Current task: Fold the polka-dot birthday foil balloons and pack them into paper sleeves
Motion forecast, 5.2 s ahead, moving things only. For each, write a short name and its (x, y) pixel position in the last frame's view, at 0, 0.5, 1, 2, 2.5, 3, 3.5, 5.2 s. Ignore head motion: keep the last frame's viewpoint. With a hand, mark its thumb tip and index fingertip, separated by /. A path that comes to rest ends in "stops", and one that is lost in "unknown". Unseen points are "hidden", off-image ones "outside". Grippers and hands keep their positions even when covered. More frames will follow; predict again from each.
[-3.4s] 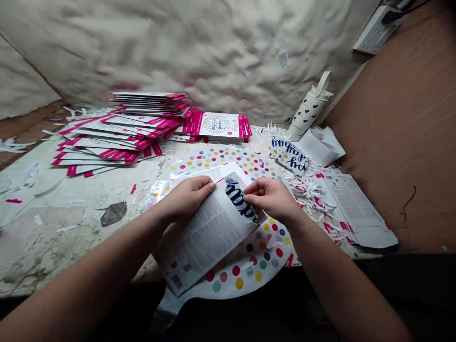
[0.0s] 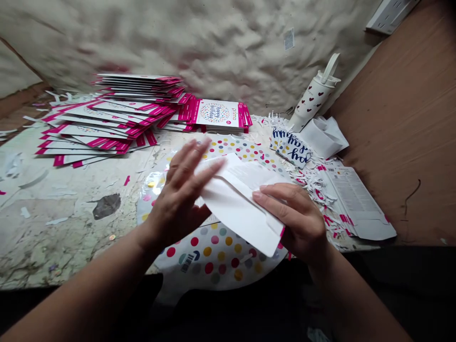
white and pink paper sleeve: (249, 198) (235, 200) (237, 193) (238, 189) (237, 189) (241, 199) (269, 206) (141, 76)
folded polka-dot foil balloon: (294, 151) (294, 151) (294, 151) (294, 151) (294, 151) (294, 151) (294, 151) (288, 144)
left hand: (223, 204)/(228, 183) (220, 242)/(227, 236) (230, 225)/(227, 217) (229, 215)/(228, 225) (225, 208)/(226, 221) (227, 203)/(227, 219) (243, 226)/(243, 218) (258, 190)/(261, 191)
right hand: (271, 215)/(254, 196) (249, 242)/(241, 233) (246, 224)/(242, 213) (249, 224)/(239, 213) (235, 237)/(233, 216) (256, 212)/(255, 216) (278, 219)/(284, 186) (284, 154)/(286, 149)

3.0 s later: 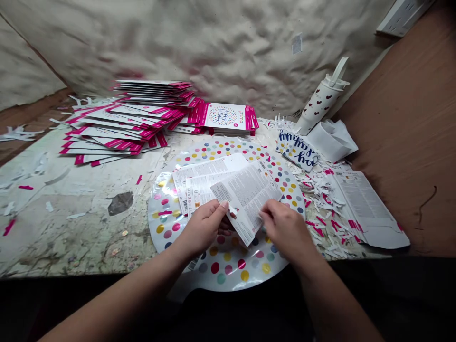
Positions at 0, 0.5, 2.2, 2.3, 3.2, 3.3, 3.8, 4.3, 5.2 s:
white and pink paper sleeve: (247, 199) (275, 208) (154, 80) stops
white and pink paper sleeve: (202, 190) (202, 190) (202, 190) (202, 190) (219, 211) (215, 222) (220, 241) (221, 246) (223, 244)
folded polka-dot foil balloon: (301, 154) (301, 154) (297, 144) (294, 141) (293, 202) (288, 204) (280, 211) (284, 216) (275, 206)
left hand: (234, 203)/(233, 219) (250, 226)/(249, 218) (265, 191)/(268, 193) (262, 197)/(266, 201) (233, 238)/(237, 213) (231, 233)/(237, 220) (251, 215)/(253, 214) (255, 223)/(253, 222) (255, 226)/(254, 224)
right hand: (262, 213)/(261, 217) (285, 220)/(291, 187) (291, 156)/(292, 151) (291, 152)/(294, 148) (300, 201)/(296, 197) (296, 200)/(293, 197) (286, 205)/(283, 202) (285, 216)/(294, 213) (264, 188)/(268, 187)

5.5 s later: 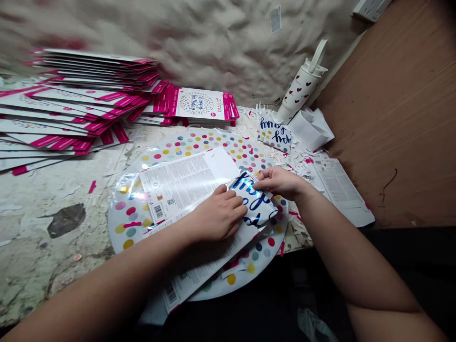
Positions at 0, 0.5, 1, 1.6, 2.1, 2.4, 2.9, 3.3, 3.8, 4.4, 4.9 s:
white and pink paper sleeve: (204, 252) (204, 249) (244, 184) (237, 191) (253, 203) (245, 203) (237, 252) (237, 243) (240, 246) (238, 219) (250, 199)
folded polka-dot foil balloon: (253, 199) (243, 197) (245, 185) (239, 199) (243, 218) (239, 217) hidden hidden hidden hidden hidden
left hand: (239, 222)/(238, 221) (234, 217)/(236, 214) (200, 213)/(175, 154) (216, 233)/(201, 186) (219, 244)/(202, 201) (222, 250)/(187, 175) (214, 213)/(211, 222) (220, 211)/(214, 226) (220, 214)/(216, 235) (220, 212)/(217, 242) (217, 216)/(192, 158)
right hand: (246, 189)/(254, 188) (239, 208)/(241, 203) (266, 210)/(263, 193) (255, 224)/(260, 195) (250, 230)/(253, 203) (251, 238)/(254, 199) (237, 206)/(230, 208) (227, 206)/(221, 211) (248, 199)/(242, 202) (273, 173)/(278, 170) (270, 210)/(274, 195)

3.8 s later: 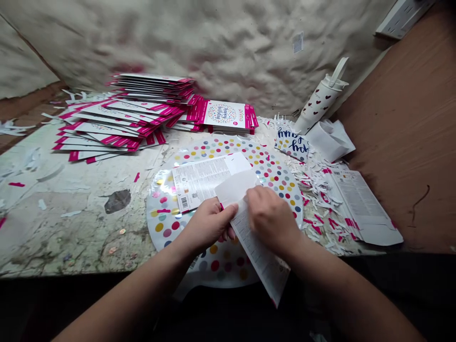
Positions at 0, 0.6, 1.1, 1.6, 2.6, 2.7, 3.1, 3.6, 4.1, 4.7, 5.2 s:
white and pink paper sleeve: (256, 237) (255, 212) (266, 193) (239, 201) (237, 191) (239, 193) (233, 189) (238, 189) (257, 199) (142, 57) (156, 75)
white and pink paper sleeve: (207, 178) (207, 178) (207, 178) (207, 178) (207, 178) (207, 178) (207, 178) (207, 178) (207, 178) (207, 178) (224, 158)
left hand: (240, 206)/(235, 225) (241, 204)/(236, 230) (244, 200)/(225, 154) (215, 219)/(232, 210) (230, 218)/(220, 211) (225, 216)/(220, 212) (228, 213)/(232, 225) (230, 211)/(229, 220) (230, 211)/(240, 194) (127, 60)/(135, 52) (221, 200)/(228, 176)
right hand: (265, 198)/(259, 201) (291, 175)/(295, 174) (287, 206)/(291, 193) (276, 223)/(265, 219) (248, 221)/(244, 214) (246, 226)/(236, 216) (245, 223)/(233, 210) (238, 224)/(236, 216) (288, 207)/(292, 190) (258, 191)/(252, 182) (295, 160)/(293, 156)

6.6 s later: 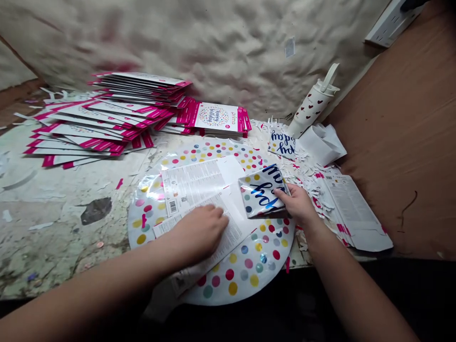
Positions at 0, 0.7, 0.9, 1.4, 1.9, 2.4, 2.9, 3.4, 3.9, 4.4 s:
white and pink paper sleeve: (210, 233) (209, 248) (213, 247) (252, 188) (235, 235) (235, 253) (238, 253) (240, 212) (231, 207) (234, 198)
folded polka-dot foil balloon: (264, 192) (258, 205) (254, 210) (242, 186) hidden hidden hidden hidden hidden hidden
left hand: (224, 230)/(229, 227) (239, 214)/(236, 215) (239, 213)/(237, 214) (216, 194)/(214, 167) (219, 220)/(223, 209) (226, 229)/(216, 251) (230, 232)/(226, 245) (233, 223)/(232, 228) (204, 248)/(215, 244) (224, 227)/(217, 221)
right hand: (274, 189)/(273, 189) (265, 204)/(266, 202) (251, 206)/(255, 208) (272, 214)/(268, 207) (278, 202)/(277, 197) (233, 226)/(226, 228) (236, 225)/(232, 234) (251, 234)/(254, 195) (244, 246)/(230, 241) (244, 227)/(246, 224)

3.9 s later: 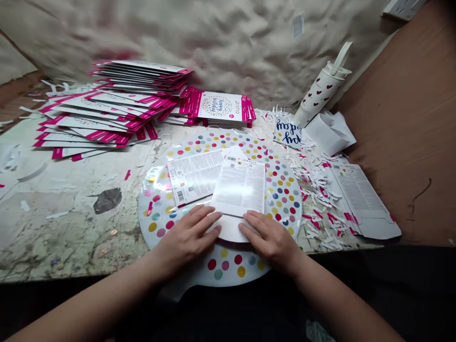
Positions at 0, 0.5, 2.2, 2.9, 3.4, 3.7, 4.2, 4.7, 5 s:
white and pink paper sleeve: (239, 195) (241, 186) hidden (135, 58) (141, 61) stops
white and pink paper sleeve: (196, 174) (196, 174) (196, 174) (196, 174) (196, 174) (196, 174) (215, 163) (221, 224) (216, 226)
folded polka-dot foil balloon: (288, 133) (288, 133) (288, 133) (288, 133) (288, 127) (260, 137) (276, 193) (279, 181) (271, 199)
left hand: (213, 234)/(223, 231) (231, 215)/(224, 210) unknown
right hand: (252, 233)/(238, 228) (251, 216)/(253, 212) (285, 207)/(290, 189) (267, 168)/(263, 168) (276, 138)/(279, 132) (264, 153)/(261, 159) (286, 195)/(283, 194) (287, 182)/(287, 178) (281, 197)/(278, 194)

